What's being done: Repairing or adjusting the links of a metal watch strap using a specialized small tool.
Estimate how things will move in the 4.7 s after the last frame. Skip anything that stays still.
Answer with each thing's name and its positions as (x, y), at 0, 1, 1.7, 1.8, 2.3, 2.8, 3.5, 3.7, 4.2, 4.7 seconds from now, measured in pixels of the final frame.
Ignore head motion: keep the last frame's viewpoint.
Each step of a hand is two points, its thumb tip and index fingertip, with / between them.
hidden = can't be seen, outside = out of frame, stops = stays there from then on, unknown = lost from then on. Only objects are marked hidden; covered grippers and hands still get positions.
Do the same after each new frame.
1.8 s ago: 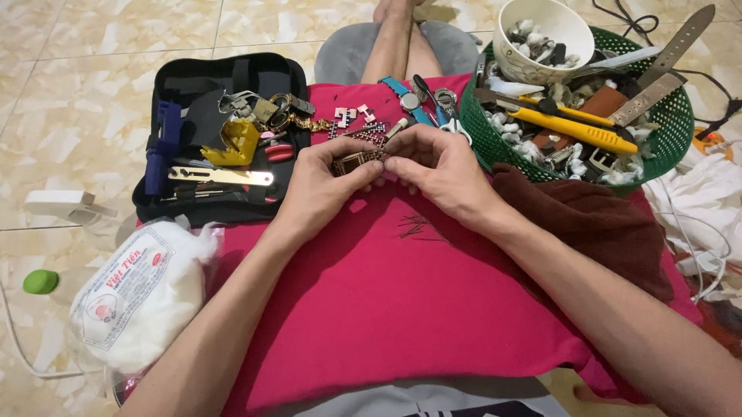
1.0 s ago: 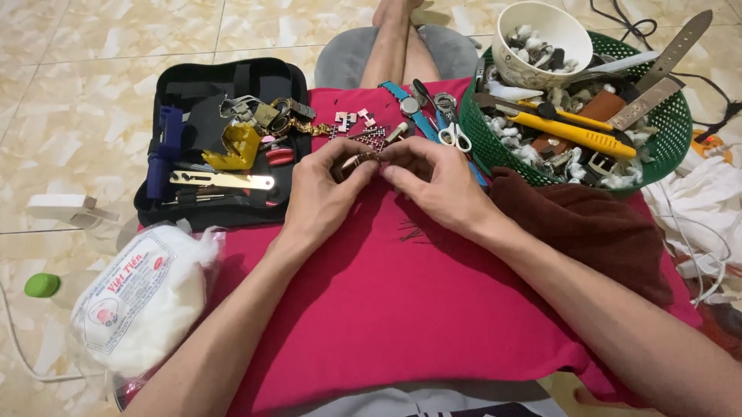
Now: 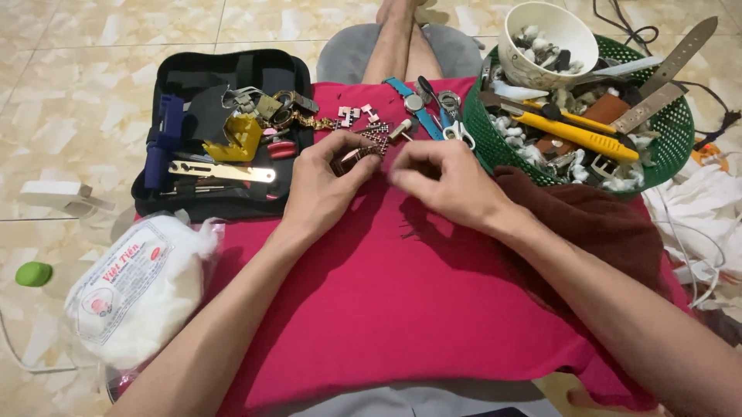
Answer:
right hand: (397, 174)/(392, 179) (396, 165)/(384, 174) (402, 158)/(382, 182) (405, 144)/(379, 168) (400, 154)/(376, 176) (396, 145)/(379, 172) (398, 185)/(386, 175) (414, 195)/(398, 197) (406, 222)/(409, 225) (404, 222)/(409, 217)

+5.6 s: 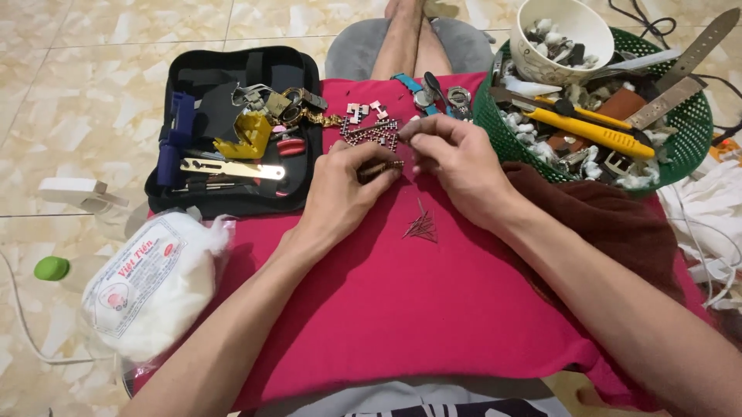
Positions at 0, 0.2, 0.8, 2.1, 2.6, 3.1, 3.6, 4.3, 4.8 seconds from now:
small watchmaker's hammer: (413, 120) (413, 120) (413, 120) (412, 128) (410, 129) (412, 124) (412, 129) (408, 132) (407, 135)
white-handled scissors: (464, 130) (464, 130) (464, 130) (464, 130) (451, 126) (432, 118) (449, 124) stops
right hand: (414, 142)/(403, 132) (414, 145)/(402, 137) (411, 150)/(400, 142) (428, 155)/(423, 147) (441, 154)/(428, 133) (446, 154)/(431, 136) (438, 147)/(430, 136) (433, 144)/(423, 141) (430, 143)/(423, 142)

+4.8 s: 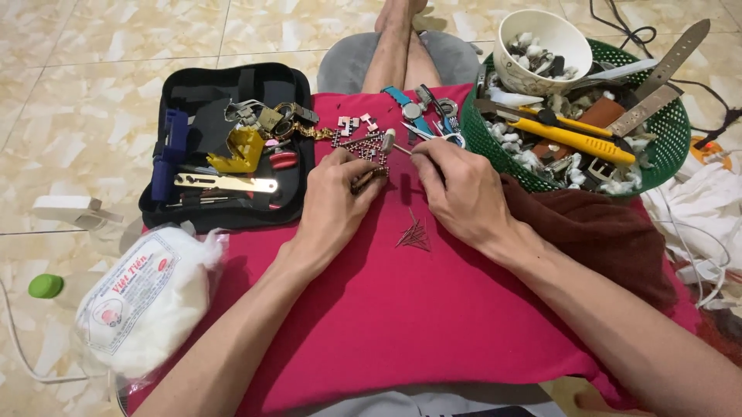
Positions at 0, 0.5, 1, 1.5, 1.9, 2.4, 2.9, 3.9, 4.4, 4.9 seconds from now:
small watchmaker's hammer: (397, 146) (389, 161) (394, 152) stops
right hand: (418, 153)/(412, 152) (407, 165)/(406, 166) (412, 159)/(408, 160) (416, 155)/(411, 154) (415, 158)/(408, 156) (410, 162)/(406, 158) (413, 158)/(408, 157) (411, 158)/(408, 160) (405, 165)/(407, 167) (410, 160)/(407, 163)

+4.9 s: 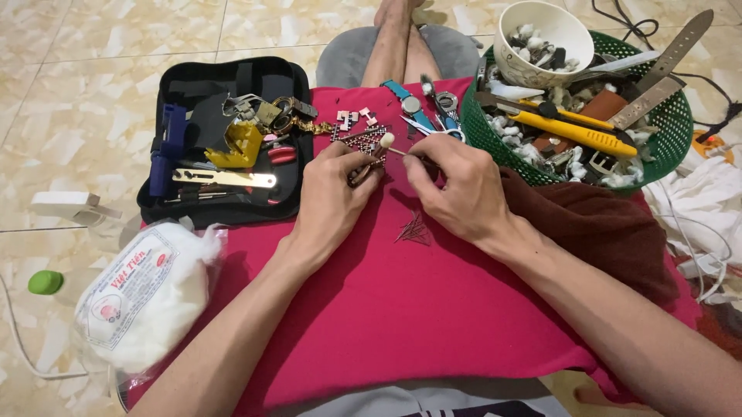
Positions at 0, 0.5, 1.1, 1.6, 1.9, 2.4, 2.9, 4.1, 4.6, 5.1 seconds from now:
small watchmaker's hammer: (393, 148) (391, 153) (393, 148) (394, 148) (395, 147) (394, 152) (393, 154) (393, 155) (395, 150) (405, 136)
right hand: (411, 154)/(408, 157) (406, 157)/(409, 162) (411, 152)/(411, 158) (413, 153)/(411, 159) (411, 153)/(411, 157) (410, 154)/(410, 160) (407, 159)/(411, 162) (407, 162)/(411, 164) (411, 155)/(411, 161) (423, 143)/(419, 148)

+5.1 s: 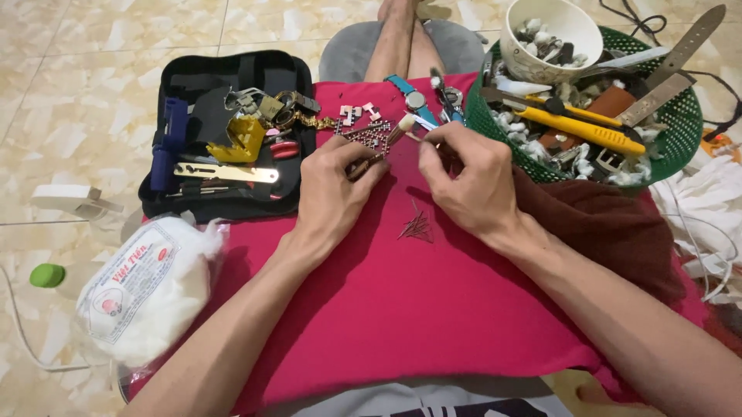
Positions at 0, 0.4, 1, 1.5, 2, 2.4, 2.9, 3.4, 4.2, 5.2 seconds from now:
rose-gold metal watch: (362, 168) (363, 170) (364, 170) (366, 149) (377, 154) (376, 156) (367, 156) (318, 148) (312, 145) (327, 152)
small watchmaker's hammer: (408, 132) (398, 142) (395, 140) (406, 148) stops
metal strap link section: hidden hidden hidden hidden hidden hidden hidden (372, 147) (363, 160) (367, 139)
left hand: (384, 163)/(381, 160) (384, 169)/(379, 164) (384, 171)/(379, 167) (345, 133)/(350, 120) (370, 160)/(370, 121) (391, 166)/(376, 135) (397, 168)/(373, 138) (343, 148)/(331, 126) (317, 152)/(310, 126) (352, 149)/(331, 133)
right hand: (427, 140)/(423, 144) (420, 147)/(413, 150) (416, 148)/(415, 151) (428, 152)/(423, 149) (408, 168)/(410, 108) (397, 175)/(398, 130) (406, 164)/(405, 140) (420, 156)/(411, 154) (368, 163)/(357, 153) (367, 144)/(361, 141)

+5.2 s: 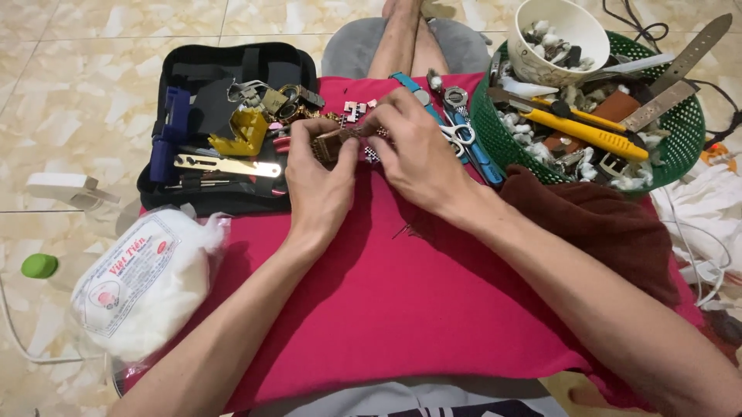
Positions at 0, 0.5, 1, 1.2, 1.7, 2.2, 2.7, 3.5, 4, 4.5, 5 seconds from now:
rose-gold metal watch: (332, 146) (354, 149) (359, 153) (361, 155) (355, 150) (357, 150) (357, 151) (373, 158) stops
metal strap link section: (373, 134) (384, 144) (384, 148) (385, 150) (379, 141) (379, 141) (380, 143) (394, 152) (394, 154) stops
thin metal link pin: hidden hidden hidden hidden hidden hidden (384, 209) (407, 135) (401, 144) (399, 146) (397, 152)
left hand: (357, 144)/(337, 127) (377, 155)/(369, 135) (384, 162)/(379, 135) (388, 164)/(385, 142) (374, 154)/(380, 135) (377, 154)/(381, 136) (380, 155)/(381, 137) (389, 163)/(390, 148) (394, 168)/(391, 152) stops
right hand: (372, 139)/(367, 135) (395, 146)/(388, 134) (392, 152)/(389, 137) (393, 154)/(390, 139) (397, 221)/(393, 217) (392, 224)/(405, 223) (394, 207)/(395, 213) (419, 136)/(412, 120) (409, 143)/(412, 128) (408, 144)/(409, 129) (405, 150)/(399, 142)

